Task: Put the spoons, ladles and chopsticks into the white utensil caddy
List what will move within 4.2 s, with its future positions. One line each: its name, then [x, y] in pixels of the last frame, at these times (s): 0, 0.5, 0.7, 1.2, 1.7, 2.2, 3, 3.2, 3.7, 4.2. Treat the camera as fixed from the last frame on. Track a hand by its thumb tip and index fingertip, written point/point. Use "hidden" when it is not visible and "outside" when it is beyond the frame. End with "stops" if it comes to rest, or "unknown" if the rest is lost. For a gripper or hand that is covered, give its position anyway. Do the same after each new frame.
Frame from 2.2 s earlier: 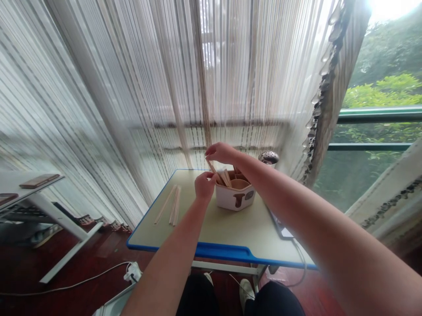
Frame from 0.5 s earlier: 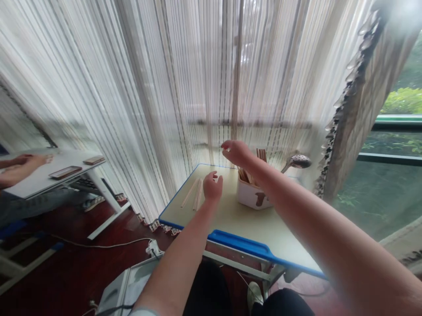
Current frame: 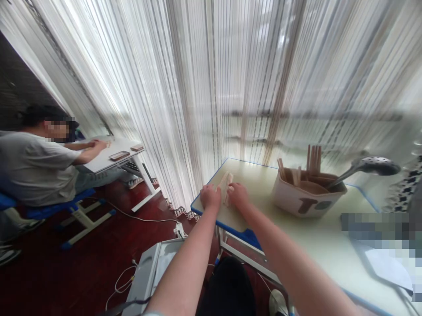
pale wooden chopsticks: [221, 183] [220, 182] [221, 182] [234, 179] [237, 178] [244, 166] [288, 156] [288, 154] [282, 160] [280, 165]
left hand: [217, 187]/[213, 184] [217, 189]/[216, 189] [217, 189]/[217, 190] [224, 188]/[225, 188] [228, 190]/[229, 189] [242, 184]/[243, 183] [288, 167]/[286, 167] [288, 167]/[285, 168] [277, 165]/[275, 162] [276, 162]/[277, 163]
right hand: [230, 188]/[229, 185] [231, 190]/[229, 189] [231, 191]/[230, 190] [238, 180]/[235, 180] [239, 178]/[237, 179] [244, 165]/[241, 165] [290, 135]/[285, 136] [293, 135]/[289, 137] [288, 146]/[284, 145] [286, 157]/[282, 156]

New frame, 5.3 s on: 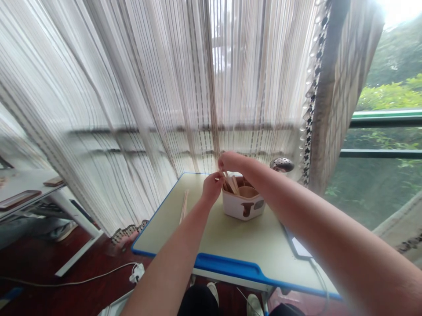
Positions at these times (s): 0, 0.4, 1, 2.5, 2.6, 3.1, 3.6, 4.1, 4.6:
pale wooden chopsticks: [183, 207] [183, 207] [183, 207] [176, 210] [177, 210] [181, 203] [185, 200] [186, 196] [187, 192]
left hand: [223, 178]/[225, 176] [223, 177]/[224, 178] [223, 178]/[223, 178] [179, 213]/[179, 214] [180, 213]/[179, 214] [179, 213]/[178, 213] [181, 211]/[181, 207] stops

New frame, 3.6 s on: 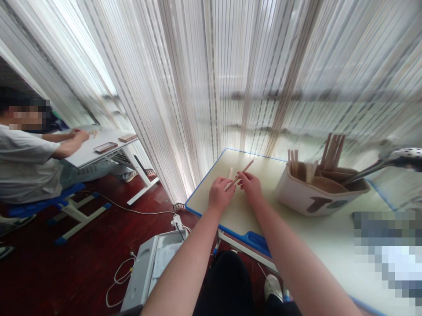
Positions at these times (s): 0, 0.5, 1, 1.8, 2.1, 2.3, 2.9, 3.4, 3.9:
pale wooden chopsticks: [239, 176] [242, 171] [246, 167] [245, 171] [243, 171] [239, 174] [239, 179] [273, 185] hidden
left hand: [233, 185]/[232, 181] [231, 183]/[231, 184] [231, 183]/[232, 184] [223, 182]/[223, 179] [221, 180]/[221, 180] [217, 179]/[219, 180] [217, 178]/[218, 179] [244, 189]/[242, 183] [331, 191]/[324, 186]
right hand: [240, 172]/[237, 174] [244, 170]/[239, 169] [246, 168]/[241, 166] [252, 166]/[250, 166] [251, 167]/[247, 168] [243, 171]/[240, 179] [232, 180]/[229, 179] [254, 173]/[250, 167] [399, 146]/[385, 143]

